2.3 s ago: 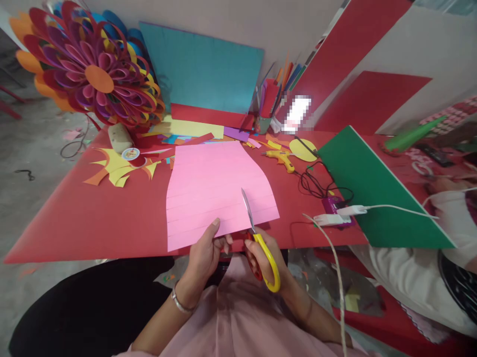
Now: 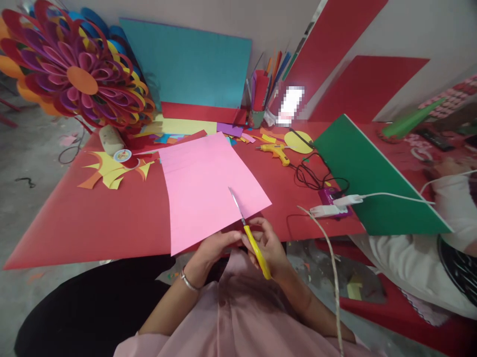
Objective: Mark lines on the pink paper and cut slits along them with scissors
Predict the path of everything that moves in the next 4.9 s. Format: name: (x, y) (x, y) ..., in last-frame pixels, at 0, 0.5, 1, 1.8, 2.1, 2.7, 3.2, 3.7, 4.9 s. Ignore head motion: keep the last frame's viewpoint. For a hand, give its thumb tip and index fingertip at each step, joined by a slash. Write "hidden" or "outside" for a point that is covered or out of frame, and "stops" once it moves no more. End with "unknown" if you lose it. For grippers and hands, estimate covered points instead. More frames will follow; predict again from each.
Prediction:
pink lined paper sheet: (206, 185) (208, 182) (206, 187) (212, 177) (211, 173) (208, 153) (205, 131) (195, 144) (194, 146)
yellow-handled scissors: (245, 226) (247, 226) (248, 219) (250, 210) (249, 206) (252, 212) (253, 196) hidden (250, 194)
left hand: (242, 227)/(238, 225) (211, 211)/(212, 205) (216, 212)/(218, 211) (179, 179)/(186, 177) (186, 176)/(184, 165) (179, 167)/(176, 155) (181, 155)/(173, 139) (168, 158)/(167, 146) (170, 160)/(171, 151)
right hand: (237, 235)/(249, 226) (239, 237)/(247, 212) unknown

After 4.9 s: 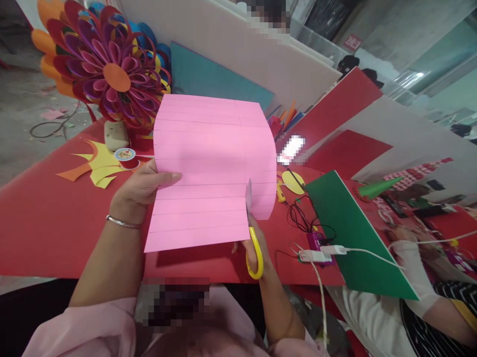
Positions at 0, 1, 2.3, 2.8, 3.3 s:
pink lined paper sheet: (211, 169) (212, 170) (213, 173) (211, 176) (216, 179)
left hand: (184, 177)/(186, 167) (186, 177)/(189, 163) (171, 158)/(178, 157) (181, 173)/(180, 149) (190, 176)/(189, 165)
right hand: (235, 231)/(233, 222) (237, 233)/(235, 228) (236, 236)/(233, 227) (237, 242)/(234, 229) (236, 245)/(237, 223)

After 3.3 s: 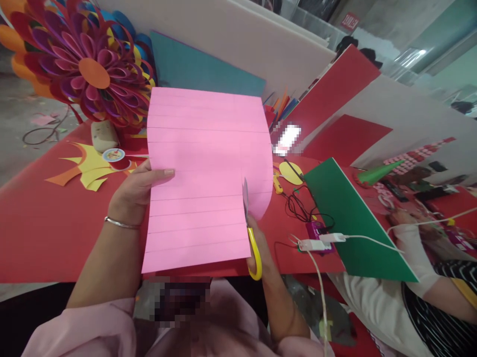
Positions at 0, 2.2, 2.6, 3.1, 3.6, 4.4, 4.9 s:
left hand: (178, 173)/(178, 161) (175, 173)/(175, 163) (176, 174)/(175, 161) (178, 173)/(177, 162) (178, 174)/(177, 163) (178, 174)/(178, 163) (153, 161)/(156, 151)
right hand: (232, 239)/(233, 217) (231, 225)/(231, 213) (232, 224)/(230, 211) (233, 225)/(230, 214) (233, 226)/(231, 217) (233, 227)/(231, 220) (238, 232)/(234, 228)

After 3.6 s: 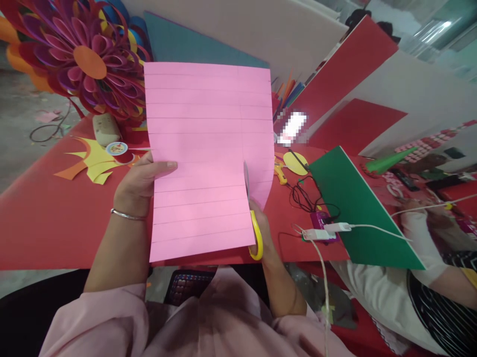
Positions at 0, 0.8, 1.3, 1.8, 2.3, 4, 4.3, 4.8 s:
pink lined paper sheet: (209, 160) (209, 161) (206, 170) (209, 172) stops
left hand: (180, 166)/(179, 155) (181, 166)/(180, 154) (154, 153)/(157, 142) (176, 164)/(174, 139) (178, 165)/(172, 137) (179, 166)/(175, 140) stops
right hand: (237, 216)/(234, 208) (237, 218)/(235, 210) (242, 222)/(238, 219) (241, 223)/(236, 213) (236, 215)/(235, 205) unknown

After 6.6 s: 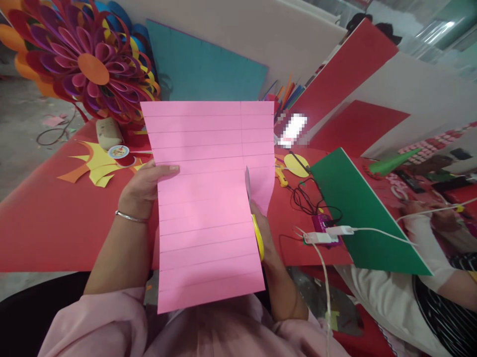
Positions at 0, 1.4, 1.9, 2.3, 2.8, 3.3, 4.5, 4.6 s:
pink lined paper sheet: (211, 194) (209, 199) (209, 203) (208, 203) (208, 206) (209, 206) (210, 215) (211, 214)
left hand: (182, 169)/(183, 155) (175, 159)/(177, 149) (178, 166)/(178, 147) (175, 166)/(177, 147) (178, 167)/(180, 158) (179, 167)/(181, 156) (176, 161)/(178, 154) (176, 162)/(178, 154)

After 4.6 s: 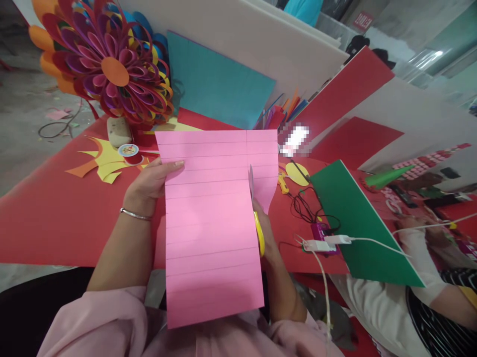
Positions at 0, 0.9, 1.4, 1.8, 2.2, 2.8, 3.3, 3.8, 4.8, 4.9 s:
pink lined paper sheet: (217, 216) (211, 212) (210, 214) (210, 213) (210, 214) (211, 213) (211, 211) (211, 203) stops
yellow-handled scissors: (253, 211) (250, 206) (246, 204) (246, 204) (245, 204) (246, 204) (247, 204) (247, 203) stops

